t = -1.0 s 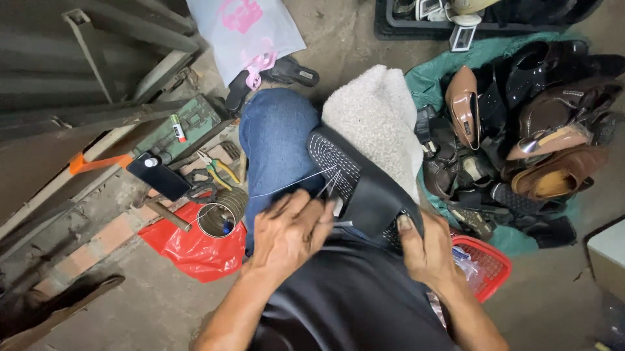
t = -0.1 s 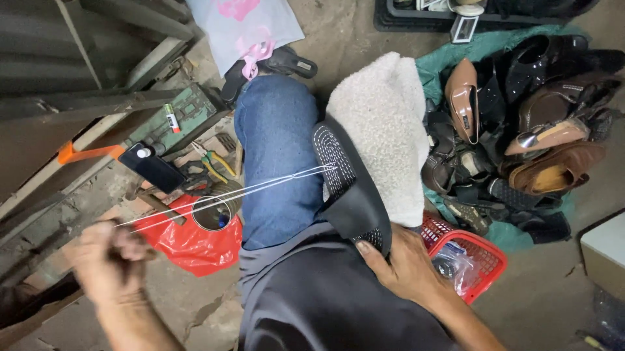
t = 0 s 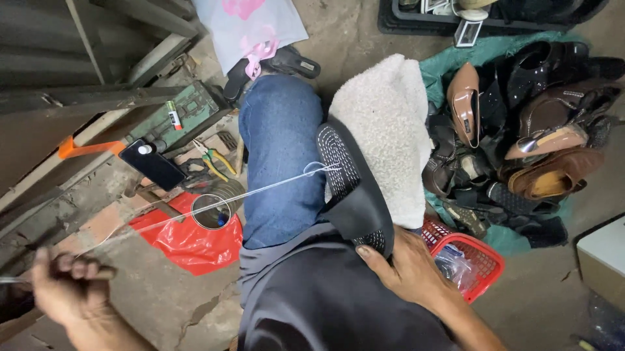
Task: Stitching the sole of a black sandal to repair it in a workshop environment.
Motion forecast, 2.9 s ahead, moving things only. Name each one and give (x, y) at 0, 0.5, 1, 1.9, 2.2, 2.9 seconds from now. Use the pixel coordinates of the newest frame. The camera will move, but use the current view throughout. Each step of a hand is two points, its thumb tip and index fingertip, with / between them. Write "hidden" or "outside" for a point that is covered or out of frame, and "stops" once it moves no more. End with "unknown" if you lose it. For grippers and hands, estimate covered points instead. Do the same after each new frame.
black slide sandal with white stitching: (355, 190) (354, 191) (357, 189) (369, 184) (402, 180) (405, 180)
white thread: (215, 205) (297, 180) (409, 195) (287, 176) stops
thin metal stitching awl: (280, 204) (257, 218) (338, 211) (328, 168) (349, 175) (369, 175)
left hand: (44, 250)/(64, 268) (267, 197)/(262, 178) (313, 206)/(332, 180) (315, 200)/(319, 168) (323, 210)/(334, 187) (339, 209)/(359, 180)
right hand: (365, 248)/(368, 229) (376, 253)/(370, 215) (479, 215)/(472, 224) (397, 241)/(399, 238) (464, 193)/(460, 206) (468, 191)/(458, 195)

